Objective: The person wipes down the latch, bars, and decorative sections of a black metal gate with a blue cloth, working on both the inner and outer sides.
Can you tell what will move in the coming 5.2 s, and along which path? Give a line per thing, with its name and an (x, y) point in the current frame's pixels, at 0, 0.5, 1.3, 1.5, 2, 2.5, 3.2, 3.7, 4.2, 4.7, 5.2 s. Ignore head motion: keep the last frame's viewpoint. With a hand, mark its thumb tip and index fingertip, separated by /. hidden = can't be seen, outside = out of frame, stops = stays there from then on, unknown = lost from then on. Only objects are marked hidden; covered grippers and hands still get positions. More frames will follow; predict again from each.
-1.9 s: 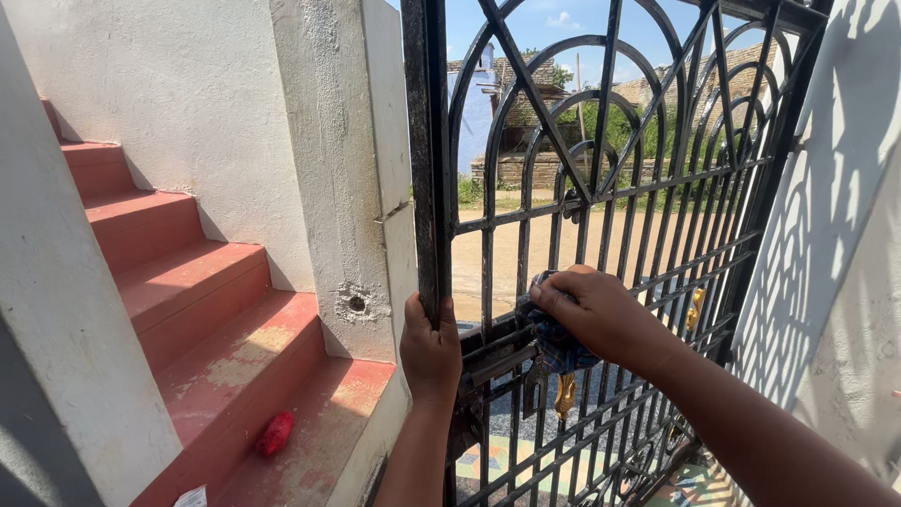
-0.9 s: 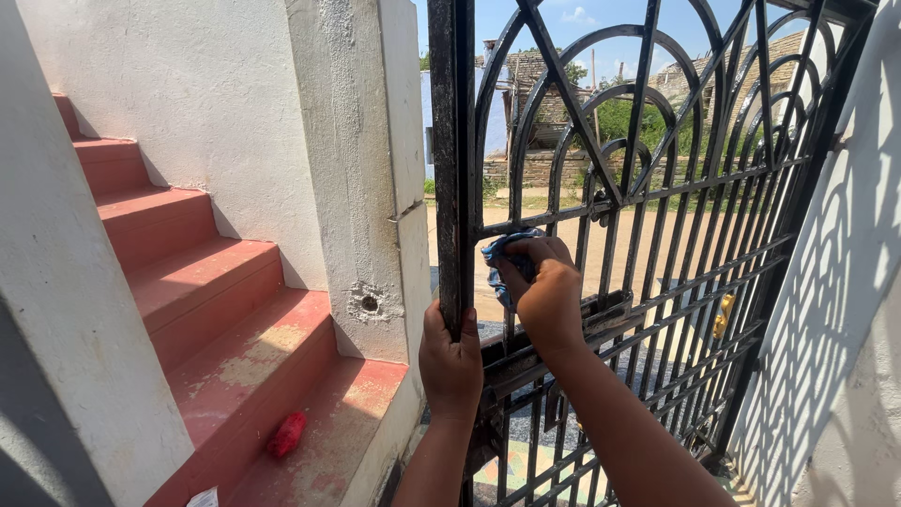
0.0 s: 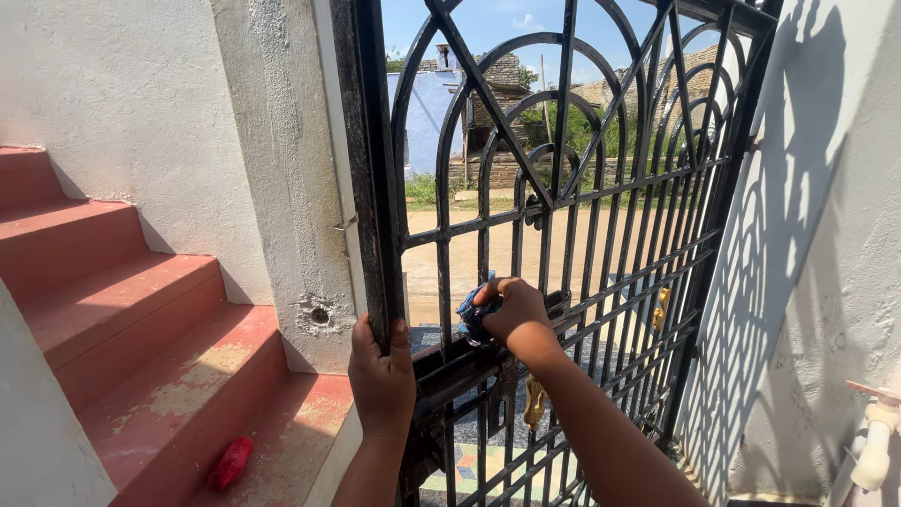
blue checked cloth: (479, 311) (484, 330) (512, 284) (506, 256) (561, 212) (567, 275) (587, 225) (567, 291) (567, 175) (549, 132) (548, 129)
black metal gate: (570, 253) (572, 257) (576, 260) (574, 259) (566, 257) (566, 261) (551, 251) (543, 252) (555, 252) (561, 250) (577, 252)
left hand: (401, 322)/(388, 314) (401, 324)/(391, 322) (402, 329)/(392, 327) (399, 330)/(386, 325) (395, 327)/(385, 322) (389, 331)/(382, 326) (374, 325)/(365, 317) (366, 328)/(360, 321) (379, 327)/(371, 318) (394, 322)/(380, 313) (410, 323)/(396, 319)
right hand: (486, 317)/(478, 301) (495, 332)/(479, 314) (525, 273)/(522, 259) (517, 264)/(521, 243) (561, 225)/(573, 198) (584, 277)/(579, 256) (602, 232)/(596, 212) (575, 303)/(565, 291) (570, 182)/(567, 174) (554, 179)/(539, 141) (559, 162)/(547, 131)

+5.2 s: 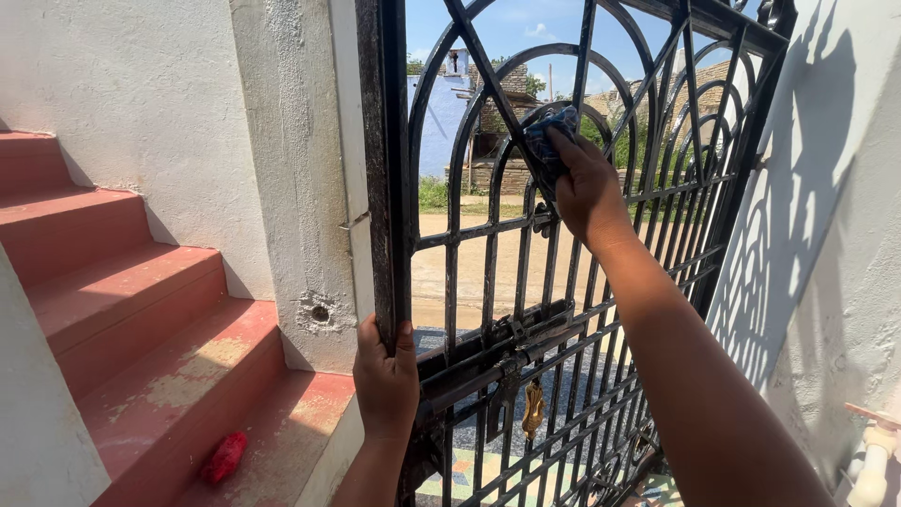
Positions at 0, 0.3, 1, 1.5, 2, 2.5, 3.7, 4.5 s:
blue checked cloth: (550, 138) (553, 192) (559, 203) (507, 188) (474, 138) (475, 78) (449, 374) (484, 347)
black metal gate: (574, 261) (576, 263) (571, 264) (569, 263) (566, 264) (557, 262) (559, 271) (565, 271)
left hand: (408, 324)/(394, 319) (406, 324)/(391, 318) (412, 326)/(394, 318) (422, 324)/(404, 319) stops
right hand: (560, 171)/(549, 140) (563, 228)/(544, 199) (576, 234)/(561, 203) (505, 239)/(496, 223) (490, 164)/(467, 135) (489, 129)/(462, 65) (486, 400)/(446, 382) (531, 383)/(501, 365)

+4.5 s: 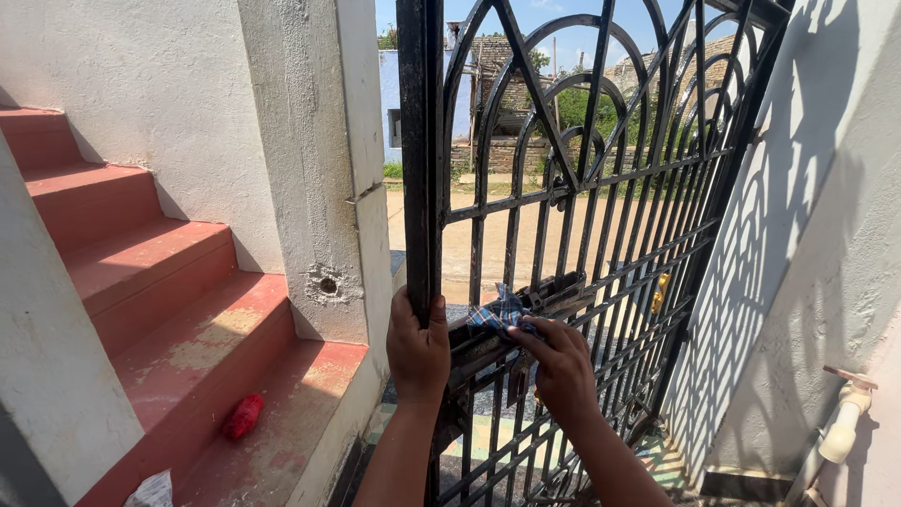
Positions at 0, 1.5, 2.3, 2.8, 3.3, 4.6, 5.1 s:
blue checked cloth: (498, 315) (465, 312) outside (395, 18) outside (458, 433) (448, 506)
black metal gate: (581, 239) (571, 244) (545, 188) (557, 196) (555, 200) (562, 268) (562, 268)
left hand: (439, 296)/(422, 287) (447, 304)/(425, 288) (457, 302)/(430, 269) (464, 314)/(433, 278) (463, 323)/(437, 288) (459, 363)/(432, 324) (463, 368)/(437, 340)
right hand: (543, 350)/(515, 332) (475, 350)/(477, 298) outside (417, 48)/(434, 43) outside (451, 488)/(446, 464) outside

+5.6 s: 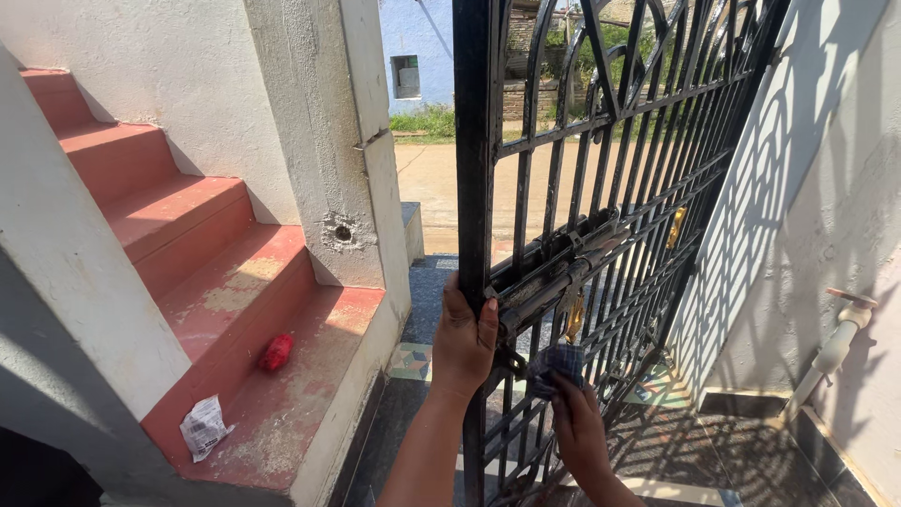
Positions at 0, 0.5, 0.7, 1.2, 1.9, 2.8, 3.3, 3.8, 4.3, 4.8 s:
blue checked cloth: (555, 370) (557, 318) (550, 342) (559, 302) (565, 305) (572, 300) (543, 381) (505, 422) (476, 439) (480, 440)
black metal gate: (608, 200) (615, 198) (618, 196) (606, 194) (609, 195) (592, 189) (593, 193) (594, 199) (598, 202) (611, 203)
left hand: (491, 299)/(467, 273) (478, 299)/(452, 270) (475, 298)/(450, 270) (463, 300)/(441, 269) (464, 305)/(439, 273) (449, 313)/(425, 279) (449, 312)/(425, 279) (449, 316)/(423, 281) (449, 314)/(427, 279) (452, 313)/(431, 279)
right hand: (558, 400)/(554, 377) (537, 346)/(541, 318) (565, 366)/(564, 337) (533, 328)/(544, 300) (563, 327)/(565, 304) (565, 332)/(576, 301) (544, 388)/(556, 381) (508, 446)/(507, 426) (481, 468)/(478, 441) (487, 466)/(482, 452)

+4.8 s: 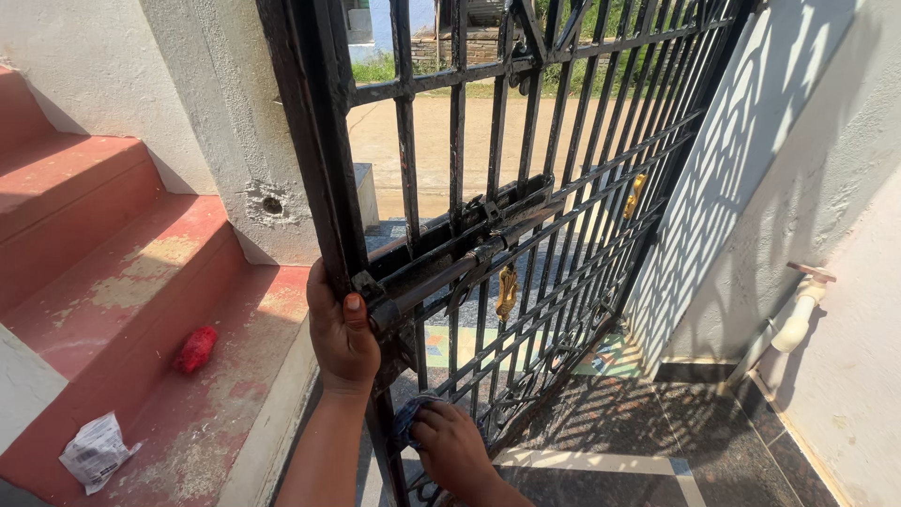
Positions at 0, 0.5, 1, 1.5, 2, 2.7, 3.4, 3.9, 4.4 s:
blue checked cloth: (412, 418) (456, 388) (455, 408) (384, 287) (528, 309) (876, 410) outside outside outside
black metal gate: (538, 158) (530, 161) (537, 156) (577, 154) (685, 168) outside outside outside outside
left hand: (355, 297)/(334, 254) (346, 299)/(325, 254) (355, 292)/(335, 249) (466, 304)/(430, 264) (636, 402)/(603, 350) outside outside outside outside
right hand: (421, 444)/(415, 430) (473, 401)/(464, 384) (475, 400)/(462, 379) (422, 324)/(406, 275) (558, 305)/(548, 289) outside outside outside outside

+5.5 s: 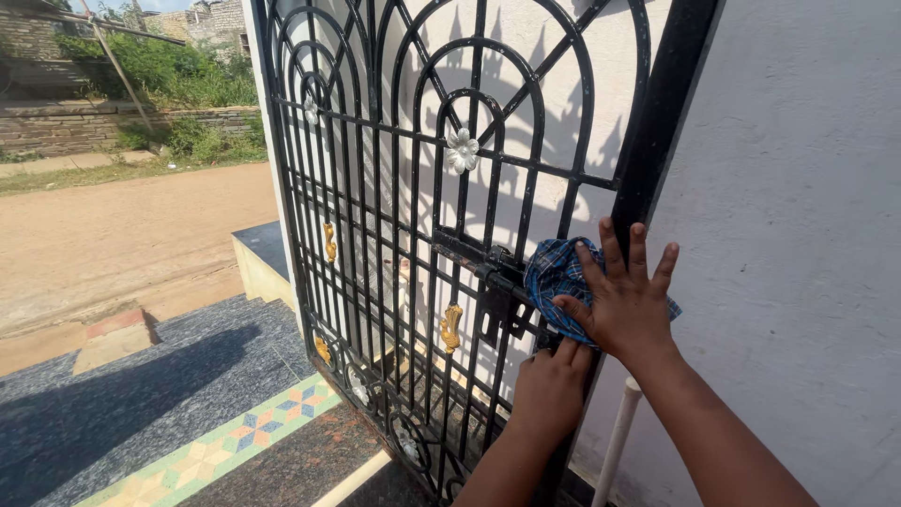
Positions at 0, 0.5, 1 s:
blue checked cloth: (567, 286) (561, 310) (499, 258)
black metal gate: (453, 228) (446, 228) (455, 204)
left hand: (576, 378)/(584, 344) (584, 390)/(585, 364) (508, 281)/(516, 270)
right hand: (557, 300)/(580, 246) (562, 345)/(570, 310) (497, 284)/(490, 242)

